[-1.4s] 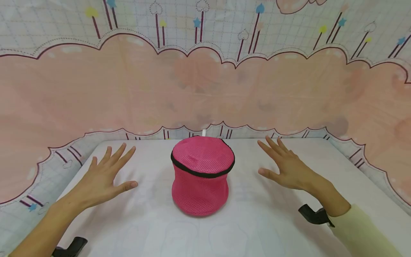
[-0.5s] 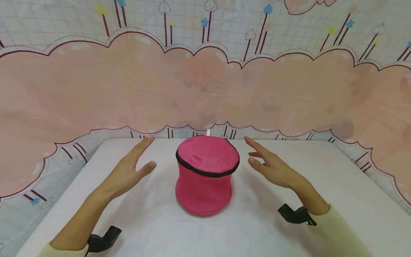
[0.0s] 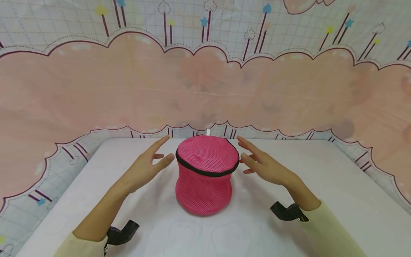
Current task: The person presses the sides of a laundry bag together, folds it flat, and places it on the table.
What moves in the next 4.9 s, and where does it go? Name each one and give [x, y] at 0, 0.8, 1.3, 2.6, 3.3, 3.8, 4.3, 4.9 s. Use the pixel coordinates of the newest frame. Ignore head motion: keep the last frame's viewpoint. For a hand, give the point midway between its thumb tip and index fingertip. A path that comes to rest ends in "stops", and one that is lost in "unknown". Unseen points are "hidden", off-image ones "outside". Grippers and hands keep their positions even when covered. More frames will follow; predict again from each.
left hand: [167, 146] [181, 149] [185, 152] [190, 159] stops
right hand: [234, 147] [228, 146] [222, 150] [219, 153] [217, 155] [215, 160] stops

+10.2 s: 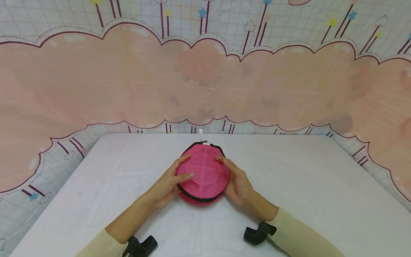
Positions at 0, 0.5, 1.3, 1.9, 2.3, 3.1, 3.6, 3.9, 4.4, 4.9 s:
left hand: [188, 164] [188, 164] [188, 164] [182, 164] [180, 162] [193, 168] [194, 173] stops
right hand: [215, 159] [216, 159] [214, 158] [214, 160] [215, 159] [202, 160] [200, 167] unknown

